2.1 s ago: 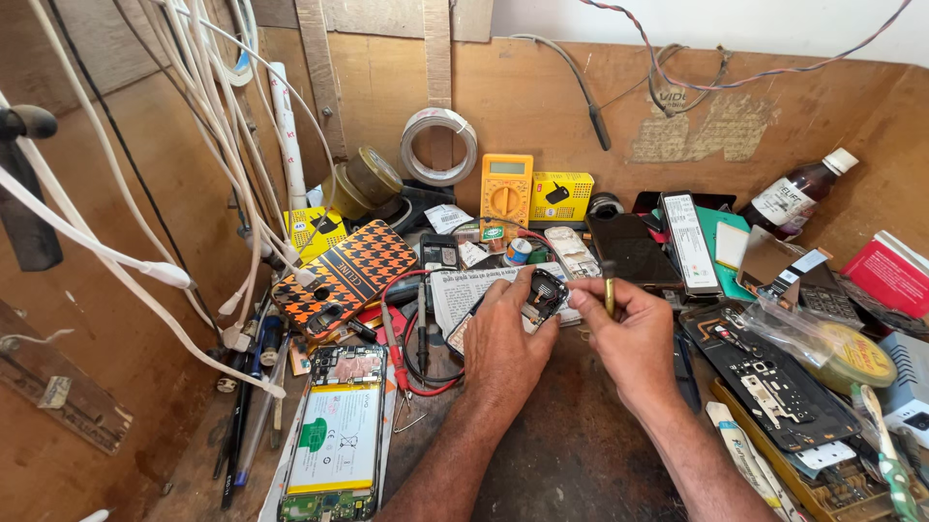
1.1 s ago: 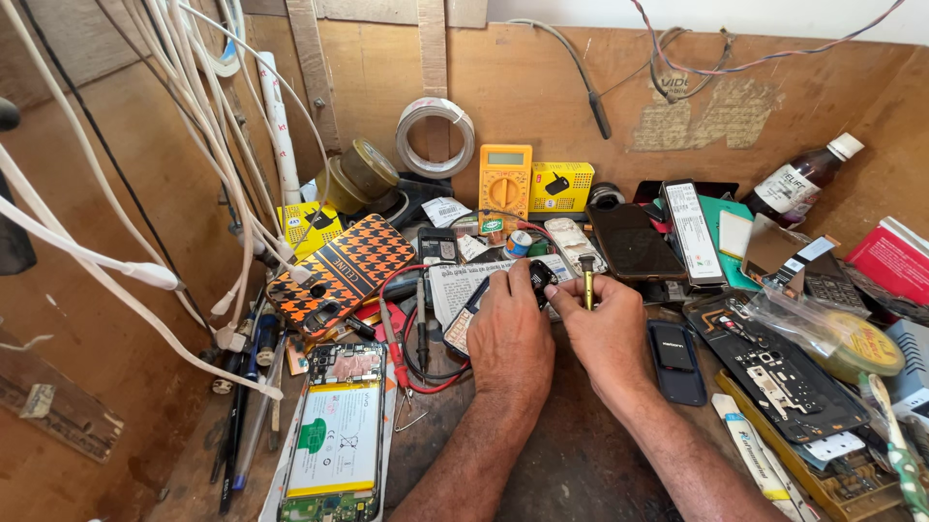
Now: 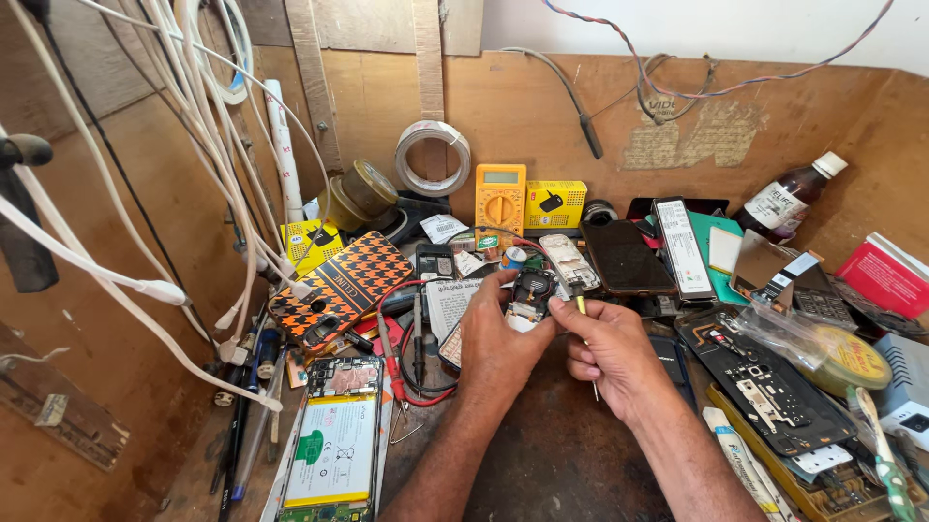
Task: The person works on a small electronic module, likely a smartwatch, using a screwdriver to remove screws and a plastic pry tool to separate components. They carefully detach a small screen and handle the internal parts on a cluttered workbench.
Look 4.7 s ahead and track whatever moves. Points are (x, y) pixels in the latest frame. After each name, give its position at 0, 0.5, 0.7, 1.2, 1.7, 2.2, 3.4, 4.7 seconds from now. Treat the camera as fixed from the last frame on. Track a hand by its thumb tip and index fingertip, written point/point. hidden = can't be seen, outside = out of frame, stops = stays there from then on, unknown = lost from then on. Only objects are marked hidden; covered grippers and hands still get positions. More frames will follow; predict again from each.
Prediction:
yellow precision screwdriver: (585, 326) (584, 331) (571, 334) (579, 332) (586, 332) (585, 329) (561, 338) (601, 320)
black phone housing frame: (528, 297) (507, 300) (501, 297) (515, 290) (522, 299) (523, 299) (561, 330) (561, 330)
phone circuit board with small screen: (523, 315) (514, 313) (511, 318) (509, 323) (503, 319) (503, 320) (504, 324) (535, 316)
left hand: (555, 313)/(514, 273) (531, 290)/(531, 273) (515, 277)/(520, 267) (486, 274)/(510, 269) (476, 280)/(500, 265) (473, 280)/(503, 267) (491, 284)/(500, 260) (487, 271)/(539, 285)
right hand: (558, 302)/(560, 318) (557, 299)/(550, 324) (528, 320)/(532, 328) (533, 319)/(537, 320) (554, 301)/(564, 321) (550, 313)/(549, 315) (527, 334)/(525, 325) (578, 296)/(572, 286)

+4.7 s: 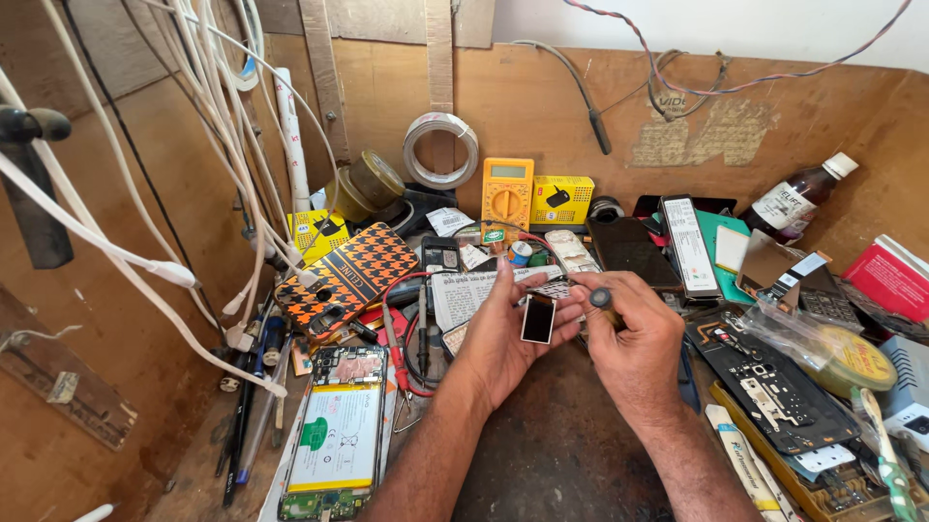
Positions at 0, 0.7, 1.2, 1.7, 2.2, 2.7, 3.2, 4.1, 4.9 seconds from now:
yellow precision screwdriver: (610, 313) (657, 307) (619, 326) (564, 346) (623, 323) (625, 324) (629, 314) (661, 350) (596, 388)
phone circuit board with small screen: (543, 309) (585, 287) (572, 288) (527, 296) (546, 307) (539, 311) (552, 326) (528, 304) (528, 305)
left hand: (496, 263)/(547, 278) (514, 259)/(522, 281) (519, 263)/(547, 305) (520, 283)/(526, 289) (544, 304)/(542, 296) (539, 308)/(545, 296) (549, 328)/(551, 312) (527, 304)/(532, 291) (530, 296)/(535, 291)
right hand: (587, 289)/(582, 279) (626, 270)/(629, 261) (602, 294)/(593, 271) (566, 352)/(537, 314) (590, 296)/(580, 289) (592, 300)/(589, 293) (589, 293)/(586, 284) (691, 271)/(664, 272) (625, 326)/(609, 311)

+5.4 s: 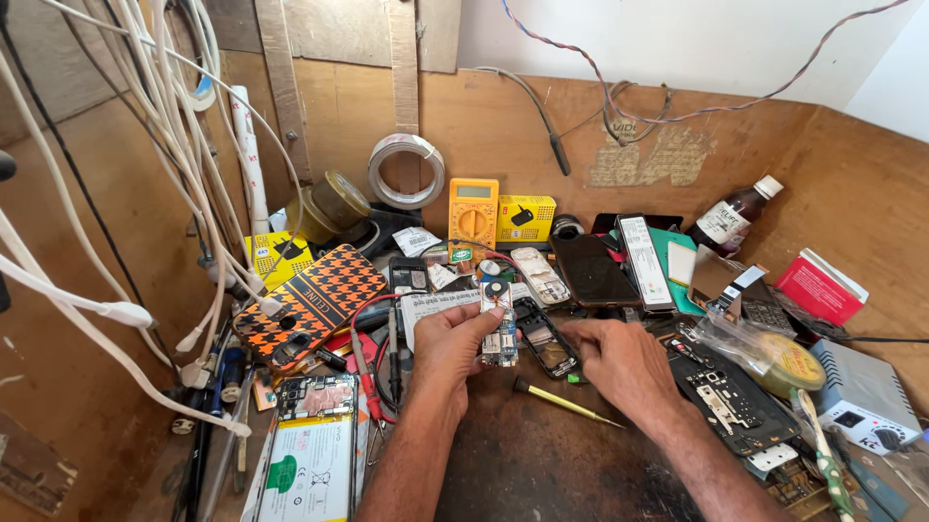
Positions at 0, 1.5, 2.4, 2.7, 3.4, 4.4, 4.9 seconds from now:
phone circuit board with small screen: (498, 322) (511, 333) (517, 330) (523, 334) (528, 337) (526, 347) (528, 350)
thin rubber band: hidden hidden (547, 311) (547, 310) (546, 314) (557, 342) (545, 336)
left hand: (501, 313)/(503, 309) (515, 323)/(517, 319) (520, 322)/(519, 310) (526, 324)/(520, 314) (530, 327)/(526, 316) (524, 339)/(533, 332) (528, 342)/(533, 335)
right hand: (588, 347)/(566, 326) (570, 330)/(577, 333) (565, 326)/(562, 318) (556, 314)/(558, 319) (547, 313)/(542, 320) (580, 282)/(586, 345) (567, 307)/(562, 326)

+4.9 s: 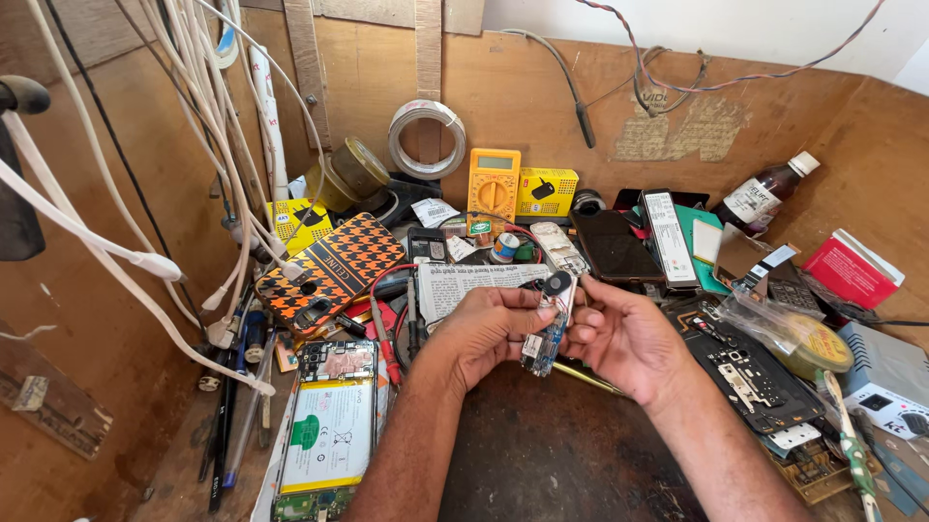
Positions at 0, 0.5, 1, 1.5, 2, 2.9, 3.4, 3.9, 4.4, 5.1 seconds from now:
phone circuit board with small screen: (549, 322) (543, 329) (547, 342) (551, 349) (549, 341) (537, 325) (537, 313) (526, 300) (541, 298) (546, 294)
thin rubber band: (566, 309) (604, 300) (586, 302) (568, 320) (561, 306) (551, 308) (548, 297) hidden hidden hidden
left hand: (549, 314)/(554, 307) (550, 323)/(547, 311) (553, 334)/(549, 320) (556, 342)/(554, 325) (550, 330)/(554, 319) (540, 314)/(542, 305) (542, 307)/(536, 293) (531, 286)/(521, 281) (522, 271)/(532, 287) (538, 301)/(535, 282)
right hand: (590, 280)/(584, 299) (613, 295)/(603, 274) (584, 328)/(577, 285) (582, 354)/(557, 304) (582, 337)/(571, 326) (574, 310)/(583, 264) (577, 310)/(579, 258) (543, 317)/(541, 321) (558, 301)/(555, 305) (563, 298)/(559, 308)

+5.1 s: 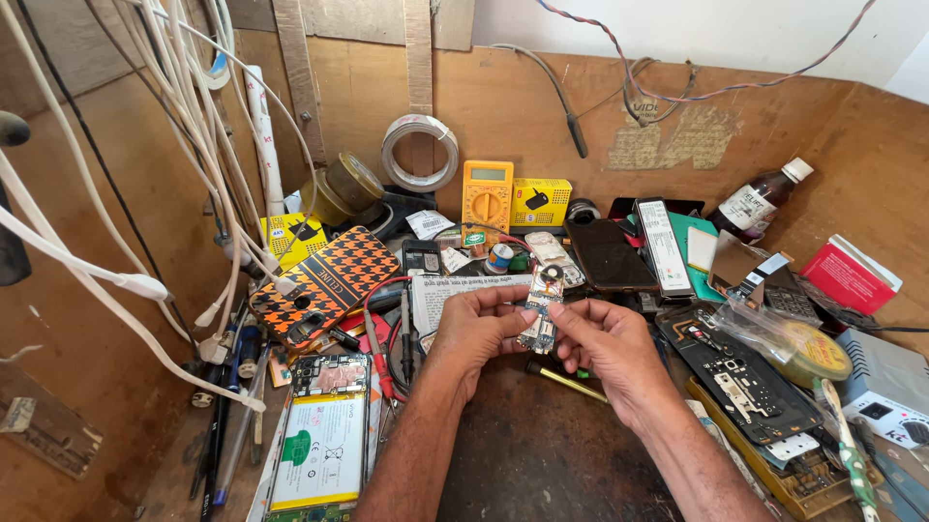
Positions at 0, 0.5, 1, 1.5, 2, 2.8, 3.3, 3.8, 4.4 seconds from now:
phone circuit board with small screen: (541, 307) (553, 316) (560, 314) (561, 313) (559, 313) (561, 307) (526, 320) (506, 342) (510, 349)
left hand: (533, 314)/(530, 295) (542, 322)/(541, 305) (545, 323)/(539, 320) (530, 310)/(528, 323) (535, 319)/(532, 306) (526, 296)/(526, 297) (506, 283)/(526, 316) (509, 320)/(507, 307) (523, 335)/(519, 310)
right hand: (558, 311)/(554, 321) (569, 307)/(565, 310) (576, 306)/(575, 310) (577, 304)/(576, 310) (577, 304)/(576, 310) (580, 303)/(577, 305) (548, 331)/(552, 313) (520, 375)/(519, 337) (559, 317)/(555, 310)

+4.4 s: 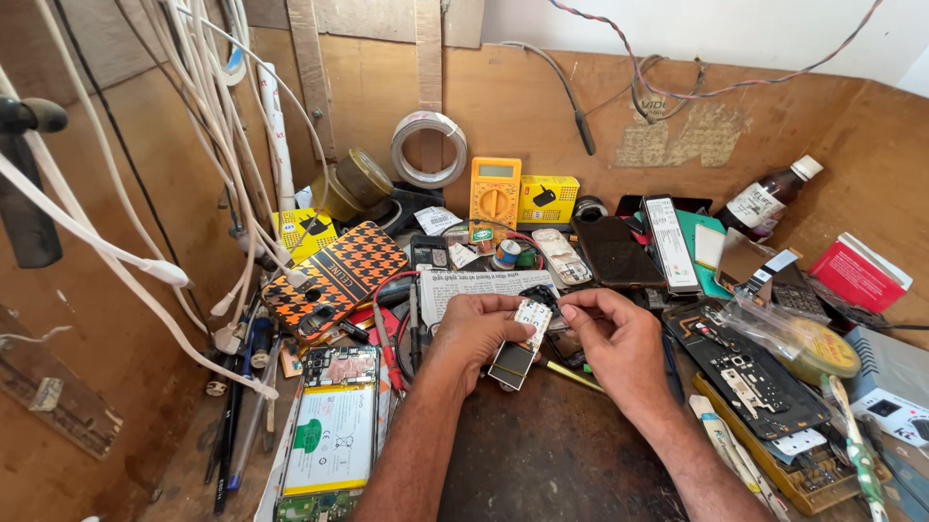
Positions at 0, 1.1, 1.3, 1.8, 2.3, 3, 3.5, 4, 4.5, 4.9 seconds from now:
right hand: (568, 312)/(565, 306) (556, 312)/(550, 312) (571, 303)/(564, 300) (551, 323)/(544, 319) (563, 309)/(559, 302) (566, 311)/(554, 299) (562, 313)/(554, 304) (566, 313)/(557, 309) (565, 315)/(556, 306) (564, 314)/(557, 314)

